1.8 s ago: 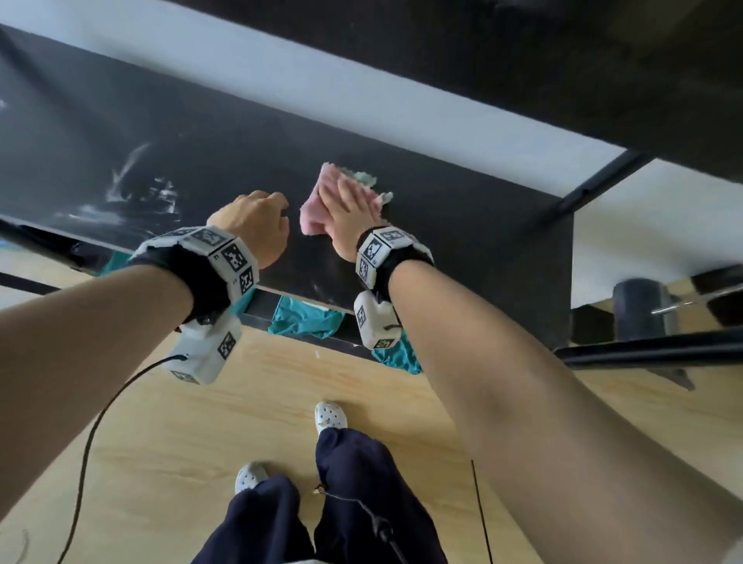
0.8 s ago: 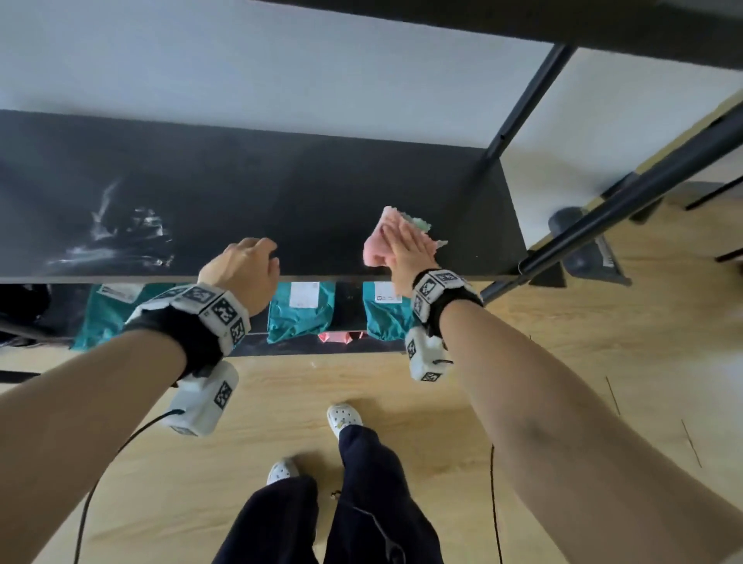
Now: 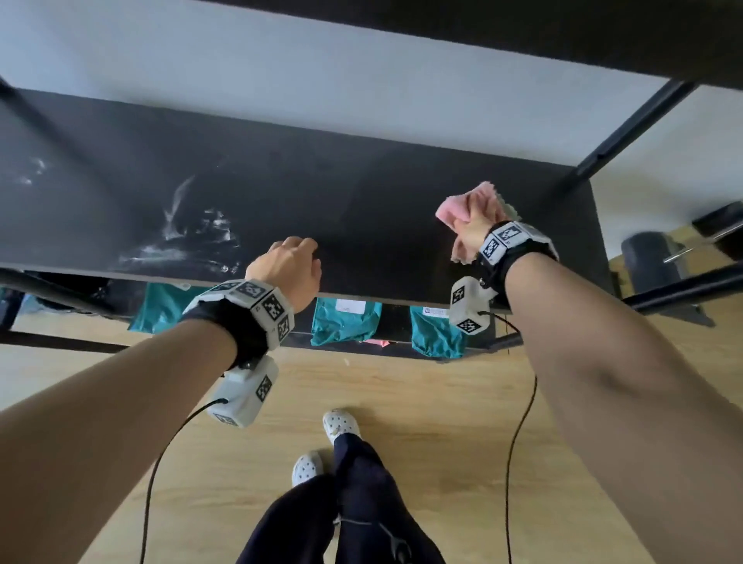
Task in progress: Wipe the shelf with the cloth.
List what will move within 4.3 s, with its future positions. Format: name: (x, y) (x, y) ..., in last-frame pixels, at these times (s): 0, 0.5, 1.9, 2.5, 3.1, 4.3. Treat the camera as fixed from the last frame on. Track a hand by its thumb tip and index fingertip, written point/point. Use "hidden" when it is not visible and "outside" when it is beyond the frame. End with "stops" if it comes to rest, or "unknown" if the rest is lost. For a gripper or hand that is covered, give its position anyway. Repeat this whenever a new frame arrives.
pink cleaning cloth: (476, 213) (347, 151) (297, 238) (242, 255) (244, 257) (176, 205)
left hand: (317, 256)/(313, 248) (241, 255)/(238, 242) (214, 269)/(217, 258) (153, 292)/(163, 261) (264, 294)/(279, 247) (170, 222)/(187, 184)
right hand: (457, 219)/(468, 200) (335, 164)/(349, 139) (298, 265)/(277, 223) (227, 288)/(225, 237) (284, 255)/(313, 218) (275, 238)/(293, 207)

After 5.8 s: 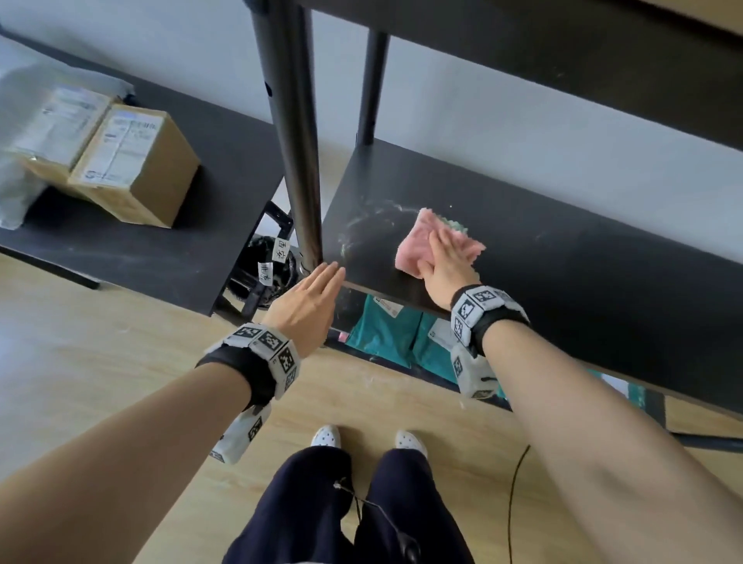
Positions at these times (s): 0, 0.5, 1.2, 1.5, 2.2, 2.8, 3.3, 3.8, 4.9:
pink cleaning cloth: (437, 244) (409, 193) (413, 175) (382, 200) (458, 219) (543, 231) (517, 201) (556, 254) (588, 341)
left hand: (331, 300)/(344, 260) (345, 280)/(347, 237) (358, 266)/(357, 233) (371, 249)/(366, 228) (370, 245)/(364, 240) (386, 245)/(376, 249) (402, 243)/(384, 255) (475, 259)/(453, 260) (462, 338)/(445, 335)
right hand: (425, 262)/(435, 232) (405, 214)/(412, 178) (410, 205)/(399, 174) (380, 222)/(365, 190) (449, 246)/(448, 207) (533, 264)/(542, 213) (509, 229)/(511, 186) (546, 274)/(545, 233) (584, 368)/(579, 319)

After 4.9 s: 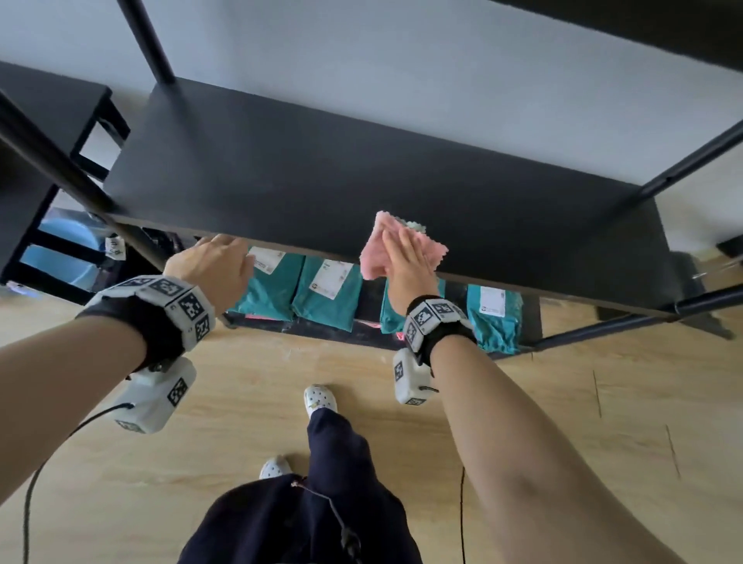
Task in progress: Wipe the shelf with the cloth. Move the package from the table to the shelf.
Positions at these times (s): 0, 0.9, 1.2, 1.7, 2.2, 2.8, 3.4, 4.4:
pink cleaning cloth: (401, 247) (194, 196) (160, 167) (154, 179) (163, 188) (215, 126) (153, 191) (136, 199)
left hand: (249, 253)/(244, 257) (128, 260)/(131, 267) (107, 255)/(111, 260) (48, 246)/(57, 265) (75, 243)/(87, 249) (106, 214)/(117, 223) (29, 215)/(47, 218) outside
right hand: (401, 273)/(390, 228) (201, 230)/(174, 181) (176, 198)/(134, 156) (161, 210)/(129, 170) (167, 214)/(141, 171) (224, 162)/(204, 109) (134, 217)/(130, 163) outside

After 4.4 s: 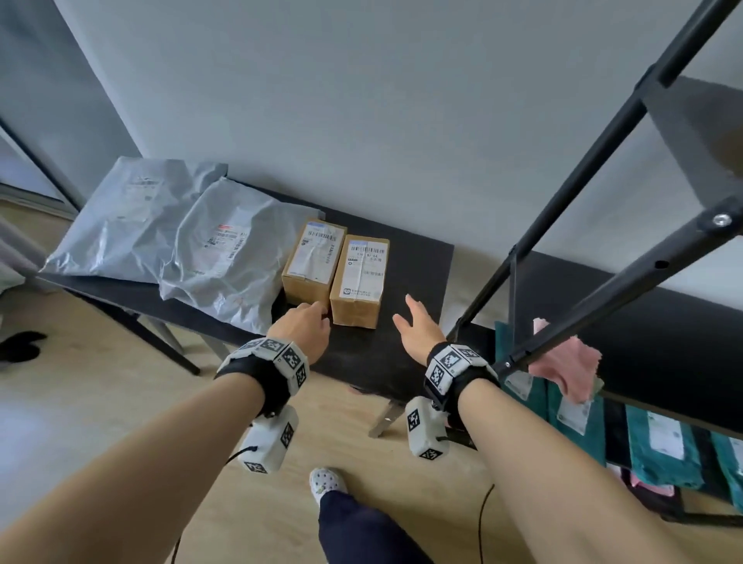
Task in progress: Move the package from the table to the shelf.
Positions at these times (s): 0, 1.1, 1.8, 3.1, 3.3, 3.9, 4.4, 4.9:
small cardboard box with white label: (361, 280) (389, 300) (571, 454) outside outside outside outside outside
left hand: (326, 314)/(324, 311) (360, 311)/(358, 294) (571, 503)/(584, 458) outside outside outside outside outside
right hand: (396, 313)/(407, 294) (400, 332)/(412, 297) (607, 548)/(632, 502) outside outside outside outside outside

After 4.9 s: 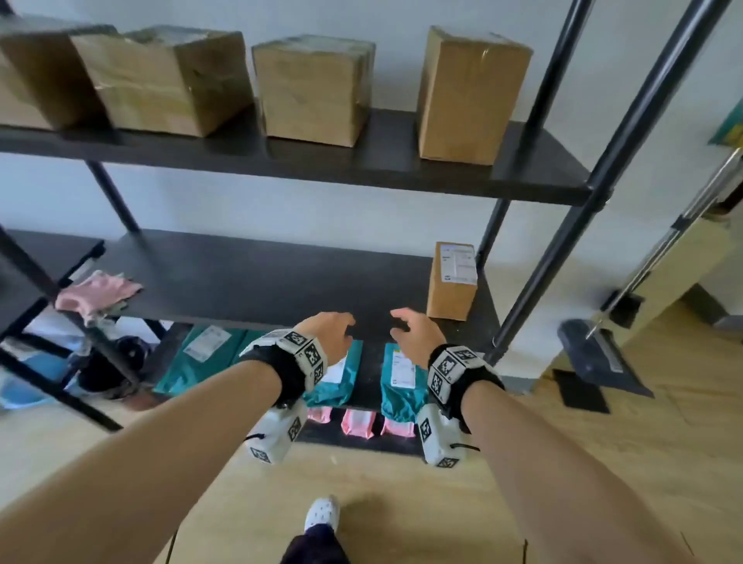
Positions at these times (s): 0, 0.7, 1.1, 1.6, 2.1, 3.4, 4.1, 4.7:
small cardboard box with white label: outside outside outside outside outside outside (3, 379) (234, 297)
left hand: (348, 330)/(354, 316) outside outside outside outside outside outside/(28, 349) (219, 307)/(249, 277)
right hand: (391, 330)/(390, 314) (61, 429)/(70, 410) outside outside outside outside outside/(52, 373) (227, 327)/(271, 298)

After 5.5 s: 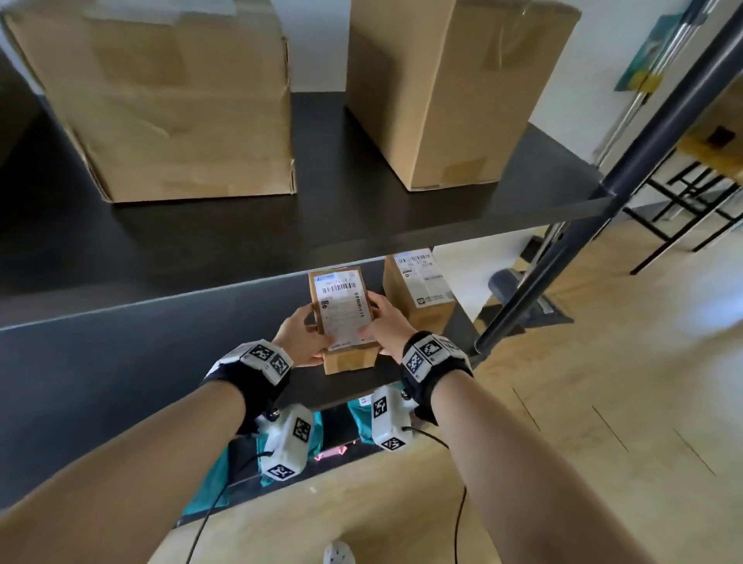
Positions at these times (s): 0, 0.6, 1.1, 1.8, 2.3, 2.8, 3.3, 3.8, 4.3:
small cardboard box with white label: (344, 317) (348, 313) (327, 350) hidden hidden hidden hidden hidden hidden
left hand: (334, 341)/(320, 307) (334, 337)/(327, 310) (146, 461)/(161, 428) outside unknown
right hand: (357, 336)/(363, 296) (366, 310)/(365, 292) (245, 434)/(247, 396) outside outside outside outside outside outside

